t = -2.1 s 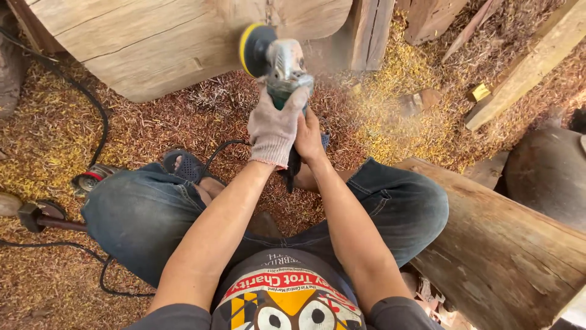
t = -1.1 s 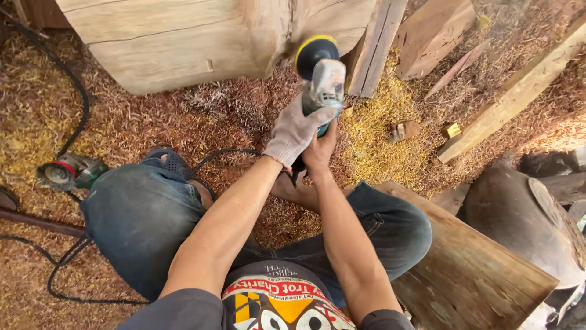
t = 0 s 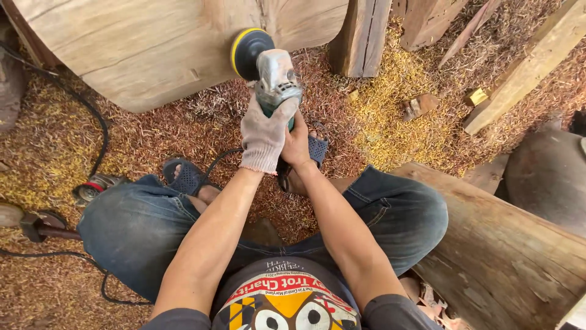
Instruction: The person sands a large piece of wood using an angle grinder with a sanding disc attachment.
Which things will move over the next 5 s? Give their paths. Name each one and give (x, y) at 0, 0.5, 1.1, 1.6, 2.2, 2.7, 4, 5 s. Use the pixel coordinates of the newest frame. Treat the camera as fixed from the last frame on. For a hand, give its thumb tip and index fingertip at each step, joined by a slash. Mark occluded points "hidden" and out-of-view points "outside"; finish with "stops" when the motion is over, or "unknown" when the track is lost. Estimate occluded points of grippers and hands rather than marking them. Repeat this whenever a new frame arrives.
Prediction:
teal angle grinder with yellow-rimmed sanding disc: (278, 93) (293, 90) (307, 73) (314, 47) (307, 11) (265, 10) (263, 20) (266, 14)
left hand: (295, 101)/(280, 87) (302, 97)/(299, 91) (300, 79)/(316, 72) (300, 51)/(321, 50) (301, 3)/(315, 8) (263, 0)/(257, 2) (255, 4)/(267, 27) outside/(259, 1)
right hand: (278, 119)/(283, 103) (293, 119)/(309, 103) (302, 104)/(327, 78) (308, 81)/(340, 59) (318, 42)/(325, 31) (284, 38)/(288, 26) (270, 38)/(286, 31) (277, 39)/(286, 26)

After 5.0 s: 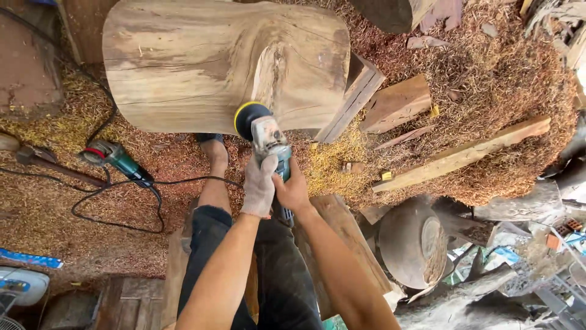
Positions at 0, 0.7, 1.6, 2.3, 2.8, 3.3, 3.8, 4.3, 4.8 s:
teal angle grinder with yellow-rimmed sanding disc: (273, 154) (282, 115) (285, 102) (305, 130) (276, 81) (274, 125) (268, 85) (259, 141) (268, 81)
left hand: (274, 153)/(272, 143) (283, 114)/(284, 110) (290, 101)/(293, 100) (304, 130)/(307, 133) (265, 75)/(282, 83) (267, 121)/(281, 127) (270, 84)/(270, 84) (267, 143)/(257, 137) (278, 79)/(272, 84)
right hand: (273, 172)/(286, 153) (279, 135)/(298, 120) (283, 124)/(295, 113) (303, 154)/(319, 143) (268, 102)/(289, 88) (271, 143)/(289, 132) (280, 109)/(280, 97) (267, 163)/(269, 149) (278, 106)/(279, 96)

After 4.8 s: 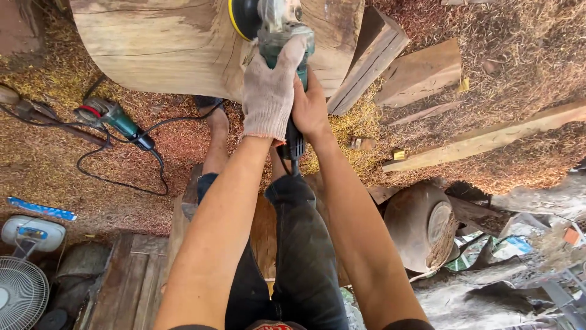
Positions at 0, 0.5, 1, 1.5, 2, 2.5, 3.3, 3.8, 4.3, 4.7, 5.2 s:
teal angle grinder with yellow-rimmed sanding disc: (286, 46) (272, 113) (290, 52) (280, 116) (281, 88) (265, 123) (270, 131) (272, 130) (270, 123) (270, 126) (273, 127)
left hand: (299, 43)/(290, 50) (279, 112)/(276, 107) (297, 51)/(290, 47) (288, 122)/(275, 111) (294, 94)/(276, 83) (272, 129)/(263, 122) (274, 138)/(270, 126) stops
right hand: (294, 77)/(295, 65) (279, 133)/(291, 116) (301, 79)/(300, 64) (286, 140)/(286, 126) (289, 116)/(291, 99) (275, 149)/(281, 128) (269, 151)/(276, 135) stops

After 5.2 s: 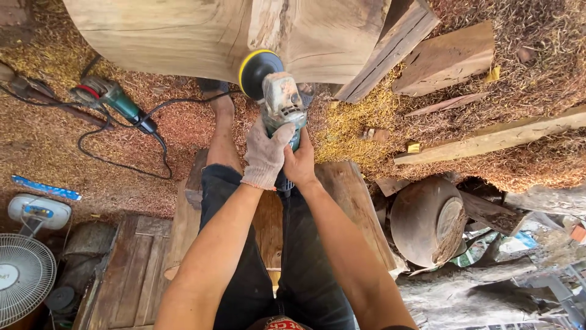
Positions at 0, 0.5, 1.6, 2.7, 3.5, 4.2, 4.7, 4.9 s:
teal angle grinder with yellow-rimmed sanding disc: (285, 115) (280, 104) (296, 40) (326, 44) (330, 45) (326, 66) (315, 94) (307, 135)
left hand: (289, 125)/(282, 111) (286, 115)/(280, 100) (307, 42)/(297, 32) (309, 43)/(335, 45) (317, 55)/(336, 59) (307, 80)/(323, 62) (299, 110)/(316, 90) (294, 145)/(311, 133)
right hand: (280, 138)/(290, 118) (280, 130)/(291, 110) (294, 74)/(309, 58) (307, 78)/(340, 58) (318, 80)/(338, 72) (335, 99)/(353, 78) (310, 125)/(331, 109) (303, 160)/(327, 142)

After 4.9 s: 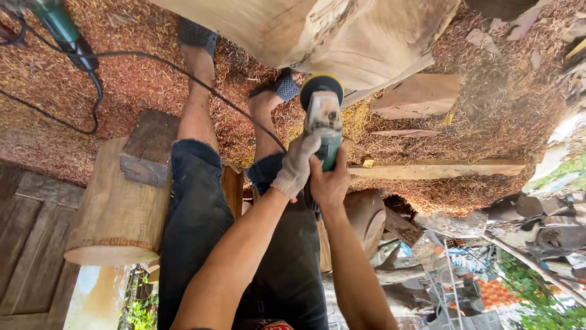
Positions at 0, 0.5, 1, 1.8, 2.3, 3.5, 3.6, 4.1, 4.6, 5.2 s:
teal angle grinder with yellow-rimmed sanding disc: (325, 132) (361, 60) (293, 121) (366, 68) (324, 104) (307, 125) (298, 134) (341, 89) (294, 127) (385, 74)
left hand: (316, 139)/(326, 131) (390, 83)/(363, 57) (314, 136)/(299, 118) (402, 81)/(374, 58) (357, 120)/(336, 102) (336, 142)/(312, 123) (328, 149)/(305, 130) (368, 108)/(344, 81) (315, 144)/(300, 128) (401, 60)/(382, 62)
right hand: (313, 156)/(340, 144) (350, 97)/(349, 83) (287, 147)/(293, 132) (356, 97)/(355, 78) (319, 133)/(327, 114) (303, 149)/(306, 132) (295, 157)/(297, 140) (330, 113)/(338, 95) (290, 154)/(294, 139) (371, 77)/(383, 63)

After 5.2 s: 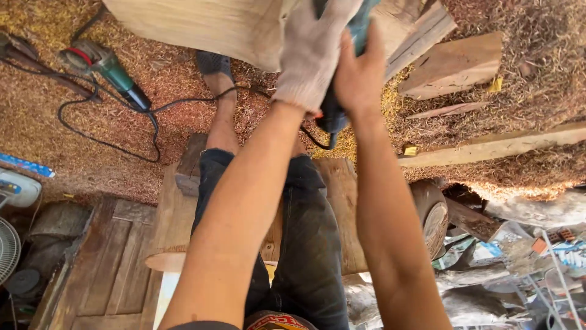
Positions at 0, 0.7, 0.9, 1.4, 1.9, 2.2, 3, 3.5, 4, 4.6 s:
teal angle grinder with yellow-rimmed sanding disc: (353, 27) (272, 118) (283, 129) (272, 88) (336, 1) outside (361, 1) (323, 98) (388, 86) (443, 36)
left hand: (350, 3)/(346, 16) (270, 126)/(271, 106) (284, 136)/(288, 121) (268, 98)/(279, 82) outside outside outside/(356, 10) (328, 99)/(330, 100) (403, 93)/(392, 94) (460, 19)/(435, 54)
right hand: (341, 36)/(355, 19) (275, 141)/(295, 116) (281, 152)/(300, 128) (273, 118)/(297, 81) (319, 26)/outside outside (350, 17)/(357, 16) (319, 124)/(342, 109) (371, 114)/(390, 106) (437, 52)/(437, 56)

